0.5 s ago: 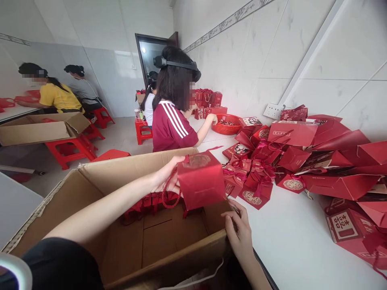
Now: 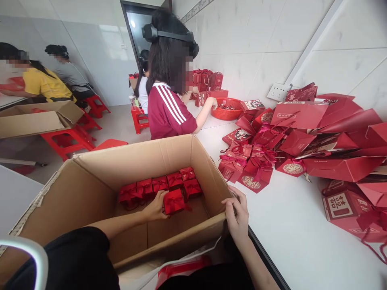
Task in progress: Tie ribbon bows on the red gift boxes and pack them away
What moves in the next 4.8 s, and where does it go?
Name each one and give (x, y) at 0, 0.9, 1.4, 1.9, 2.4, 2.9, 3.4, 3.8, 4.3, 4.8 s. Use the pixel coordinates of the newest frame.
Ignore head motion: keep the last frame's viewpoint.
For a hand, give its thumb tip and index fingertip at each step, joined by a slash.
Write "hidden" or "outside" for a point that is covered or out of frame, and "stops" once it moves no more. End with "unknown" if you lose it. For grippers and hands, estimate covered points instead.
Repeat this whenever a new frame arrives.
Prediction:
red gift box with cord handle: (174, 201) (183, 190) (184, 193) hidden hidden hidden hidden hidden hidden hidden
left hand: (168, 214)/(171, 189) (175, 200)/(176, 184) unknown
right hand: (229, 203)/(222, 204) (230, 202)/(223, 205) (227, 198)/(220, 201) outside outside outside outside outside outside outside

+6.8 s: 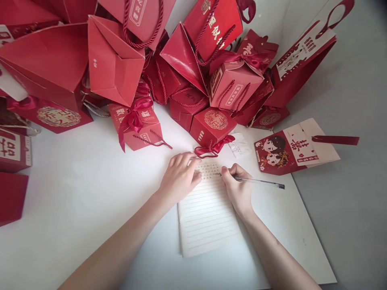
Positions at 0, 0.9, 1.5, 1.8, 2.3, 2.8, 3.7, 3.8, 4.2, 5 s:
black and clear pen: (254, 180) (241, 191) (238, 190) (238, 190) (239, 191) (243, 207) stops
red gift box with satin ribbon: (12, 197) (12, 197) (12, 197) outside (25, 177) (143, 193) (147, 198) (149, 197) (149, 197) (152, 194)
left hand: (199, 171)/(201, 163) (171, 167)/(178, 164) (86, 152)/(44, 134) outside outside outside/(45, 259) (36, 269)/(46, 276) (53, 265)/(63, 269) (64, 265)/(71, 271) (88, 246)/(81, 260)
right hand: (223, 167)/(232, 181) (242, 162)/(236, 163) (240, 165)/(233, 163) (235, 168)/(230, 165) (234, 171)/(230, 168) (250, 181)/(240, 174) (132, 244)/(154, 243) (140, 241)/(157, 243) (150, 235)/(160, 238) (160, 222)/(169, 229)

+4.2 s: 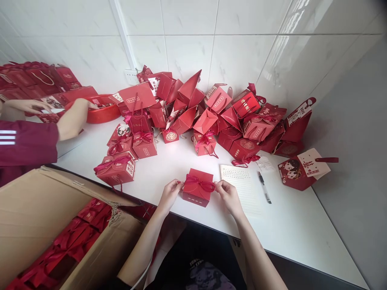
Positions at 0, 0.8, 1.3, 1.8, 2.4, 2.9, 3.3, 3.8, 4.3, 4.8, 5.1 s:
red gift box with satin ribbon: (197, 188) (197, 188) (197, 188) (198, 190) (202, 188) (209, 186) (209, 185) (205, 180) (190, 184) (201, 187) (184, 194)
left hand: (184, 182)/(181, 189) (183, 186)/(180, 191) (178, 186)/(179, 191) (159, 183)/(158, 186) (156, 180)/(155, 184) (148, 174)/(148, 178) (143, 171)/(141, 177) (128, 165)/(125, 174) (168, 117)/(165, 123) (189, 99)/(187, 106) (183, 96)/(180, 104)
right hand: (215, 181)/(216, 191) (215, 185)/(218, 194) (221, 188)/(224, 198) (240, 191)/(242, 198) (254, 191)/(255, 198) (275, 181)/(274, 189) (283, 176)/(280, 183) (282, 165)/(278, 173) (227, 114)/(229, 121) (198, 95)/(204, 103) (197, 96)/(203, 105)

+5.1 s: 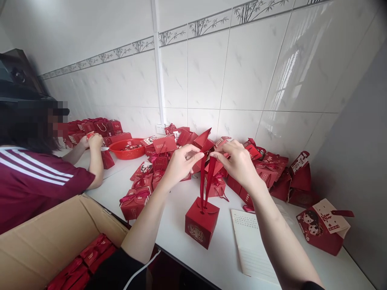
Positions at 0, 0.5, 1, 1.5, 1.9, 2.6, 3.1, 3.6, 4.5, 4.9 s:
red gift box with satin ribbon: (201, 222) (201, 209) (204, 213) (205, 230) (209, 239) (206, 237) (203, 234) (205, 238) (206, 242) (202, 241)
left hand: (203, 153)/(201, 156) (193, 151)/(191, 154) (184, 150)/(184, 152) (195, 215)/(196, 222) (195, 235)/(188, 245) (176, 225)/(172, 236) (194, 193)/(206, 195) (200, 201)/(207, 194) (210, 203)/(216, 199) (209, 202)/(209, 202)
right hand: (211, 153)/(215, 157) (219, 155)/(225, 161) (244, 153)/(247, 162) (212, 232)/(218, 228) (227, 231)/(234, 248) (255, 219)/(254, 227) (232, 200)/(216, 198) (232, 203)/(215, 194) (223, 198)/(216, 189) (217, 198)/(211, 189)

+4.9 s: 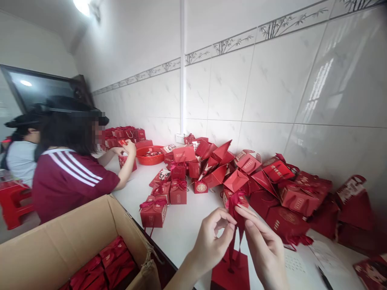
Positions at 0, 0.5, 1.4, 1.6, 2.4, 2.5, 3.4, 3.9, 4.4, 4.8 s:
red gift box with satin ribbon: (230, 272) (235, 271) (210, 246) (210, 245) (209, 246) (209, 246) (210, 248) (210, 248) (209, 250) (206, 257)
left hand: (235, 224)/(234, 224) (238, 249)/(244, 253) (206, 231)/(210, 235) (206, 233)/(209, 233) (205, 235)/(206, 236) (204, 235)/(206, 236) (205, 236)/(205, 235) (205, 237)/(206, 237) (204, 240)/(210, 239) (207, 246)/(212, 239)
right hand: (245, 221)/(237, 209) (233, 217)/(230, 210) (222, 193)/(226, 188) (221, 192)/(224, 189) (218, 190)/(222, 187) (217, 190)/(220, 187) (215, 187)/(219, 185) (216, 188)/(215, 183) (218, 188)/(216, 188) (214, 188)/(215, 189)

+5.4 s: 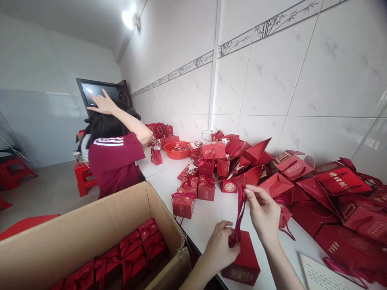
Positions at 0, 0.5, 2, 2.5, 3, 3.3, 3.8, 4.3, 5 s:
red gift box with satin ribbon: (241, 259) (240, 250) (241, 243) (249, 258) (260, 278) (261, 273) (265, 270) (262, 271) (259, 278)
left hand: (238, 244)/(241, 242) (220, 220)/(223, 227) (234, 249)/(223, 250) unknown
right hand: (245, 188)/(243, 188) (313, 225)/(313, 226) unknown

